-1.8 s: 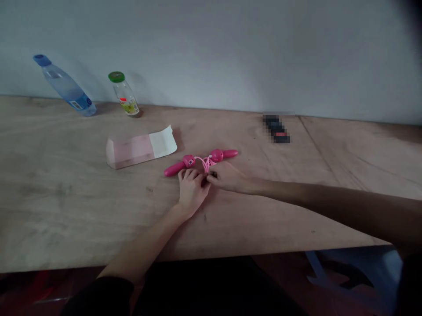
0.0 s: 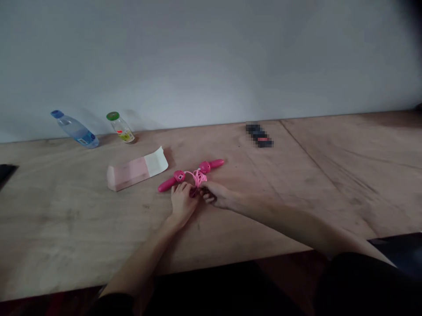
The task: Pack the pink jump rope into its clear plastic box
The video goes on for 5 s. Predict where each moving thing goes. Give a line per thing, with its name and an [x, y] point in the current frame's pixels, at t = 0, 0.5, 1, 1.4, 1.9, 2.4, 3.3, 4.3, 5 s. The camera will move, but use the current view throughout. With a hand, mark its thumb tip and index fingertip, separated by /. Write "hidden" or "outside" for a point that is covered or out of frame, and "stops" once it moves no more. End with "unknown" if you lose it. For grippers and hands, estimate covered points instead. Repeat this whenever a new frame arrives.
left hand: [197, 190]/[195, 191] [172, 176]/[168, 169] [185, 184]/[184, 176] [194, 189]/[184, 174] [196, 191]/[190, 176] [197, 191]/[190, 176] [172, 176]/[171, 172] [173, 183]/[170, 182] [191, 189]/[183, 193]
right hand: [195, 184]/[199, 189] [213, 165]/[209, 161] [209, 178]/[213, 167] [208, 177]/[210, 169] [210, 174]/[207, 186] [206, 180]/[206, 185] [219, 172]/[216, 167] [215, 178]/[210, 174] [199, 188]/[196, 182]

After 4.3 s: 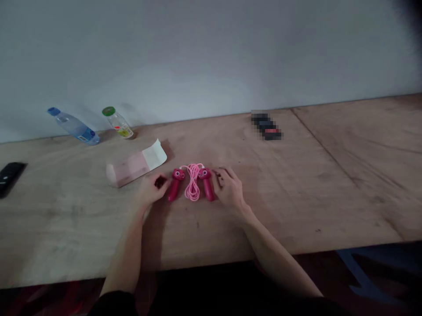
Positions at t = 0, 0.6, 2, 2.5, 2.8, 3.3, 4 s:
pink jump rope: [193, 180] [195, 176] [217, 178] [222, 175] [207, 161] [203, 181] [186, 183]
clear plastic box with pink card flap: [134, 166] [134, 166] [170, 201] [179, 201] [178, 183] stops
left hand: [171, 180]/[169, 180] [190, 186]/[183, 190] [162, 222]/[172, 179] [179, 223]/[180, 181] [178, 201]/[177, 166] [179, 203]/[179, 166] [172, 187]/[164, 162]
right hand: [215, 175]/[210, 171] [199, 186]/[196, 180] [219, 197]/[214, 182] [220, 186]/[220, 178] [207, 180]/[207, 169] [207, 194]/[201, 185] [190, 195]/[185, 173]

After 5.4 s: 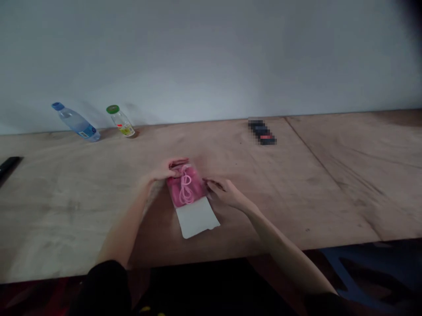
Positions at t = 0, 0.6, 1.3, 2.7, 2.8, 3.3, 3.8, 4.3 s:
pink jump rope: [186, 183] [190, 178] [188, 176] [191, 176] [191, 176] [191, 175] [191, 173] [189, 169]
clear plastic box with pink card flap: [187, 189] [190, 183] [189, 180] [191, 181] [191, 181] [191, 180] [191, 177] [190, 173]
left hand: [184, 175]/[188, 159] [172, 199]/[176, 174] [179, 225]/[181, 177] [177, 198]/[181, 179] [177, 197]/[181, 179] [184, 208]/[181, 179] [182, 197]/[186, 184] [181, 192]/[184, 184]
right hand: [208, 182]/[201, 179] [204, 199]/[201, 179] [203, 195]/[201, 175] [206, 195]/[202, 172] [206, 195]/[202, 172] [206, 192]/[203, 172] [204, 202]/[204, 173] [202, 187]/[204, 184]

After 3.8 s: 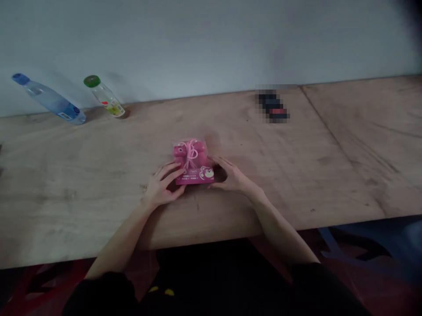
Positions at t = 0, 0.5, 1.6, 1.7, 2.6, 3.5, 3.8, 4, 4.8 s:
pink jump rope: [191, 157] [190, 153] [190, 152] [190, 152] [184, 151] [190, 123] [188, 108] stops
clear plastic box with pink card flap: [192, 162] [191, 157] [190, 156] [191, 157] [185, 155] [190, 126] [188, 111] stops
left hand: [183, 183]/[187, 170] [181, 177]/[184, 169] [180, 184]/[180, 165] [182, 187]/[181, 165] [179, 177]/[184, 171] [181, 139]/[179, 138] [181, 125]/[180, 119] [186, 145]/[177, 125] [199, 196]/[198, 166]
right hand: [207, 187]/[206, 156] [204, 172]/[206, 168] [208, 166]/[206, 159] [211, 163]/[209, 158] [202, 171]/[198, 161] [202, 137]/[199, 130] [199, 124]/[199, 114] [196, 146]/[201, 119] [199, 196]/[195, 166]

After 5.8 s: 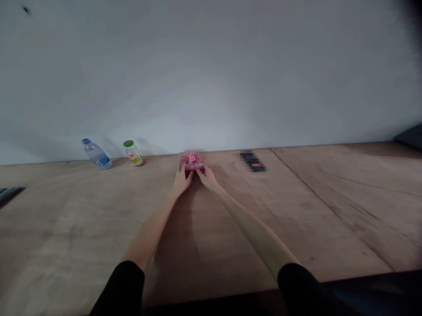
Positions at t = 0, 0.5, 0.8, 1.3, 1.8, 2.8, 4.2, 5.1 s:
pink jump rope: [192, 161] [191, 175] [191, 185] [192, 187] [192, 187] [200, 200] [169, 203] [171, 208]
clear plastic box with pink card flap: [192, 162] [191, 178] [191, 188] [193, 191] [193, 192] [202, 204] [167, 204] [164, 208]
left hand: [191, 171]/[186, 160] [187, 188]/[186, 180] [188, 202]/[184, 191] [183, 205]/[178, 191] [186, 218]/[182, 193] [198, 223]/[200, 203] [174, 224]/[177, 189] [176, 224]/[166, 200]
right hand: [195, 168]/[197, 159] [200, 187]/[199, 180] [203, 198]/[201, 192] [209, 200]/[208, 189] [209, 222]/[206, 191] [218, 206]/[216, 208] [173, 222]/[165, 213] [179, 229]/[175, 217]

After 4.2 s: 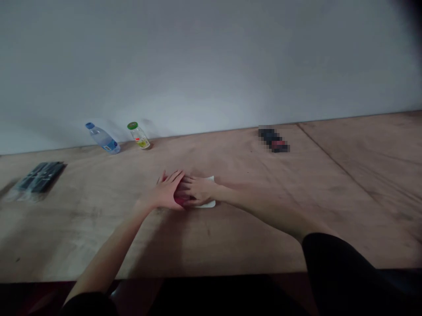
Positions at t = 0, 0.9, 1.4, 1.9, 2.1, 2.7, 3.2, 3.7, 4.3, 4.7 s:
pink jump rope: [179, 189] [181, 193] [202, 193] [222, 187] [222, 184] [228, 179] [213, 180] stops
clear plastic box with pink card flap: [177, 190] [174, 193] [174, 193] [180, 182] [180, 178] [160, 173] [155, 172] stops
left hand: [186, 207]/[187, 173] [187, 207]/[177, 184] [192, 206]/[178, 186] [182, 196]/[177, 175] [180, 191]/[176, 172] [158, 181]/[158, 171] [202, 186]/[204, 181] [209, 196]/[208, 183] [211, 200]/[212, 190] [211, 201]/[212, 190]
right hand: [184, 205]/[176, 197] [191, 211]/[186, 200] [213, 208]/[203, 197] [224, 206]/[219, 192] [223, 201]/[220, 188] [225, 194]/[225, 183] [207, 199]/[207, 184] [218, 190]/[216, 176] [230, 181]/[228, 179] [222, 181]/[221, 170]

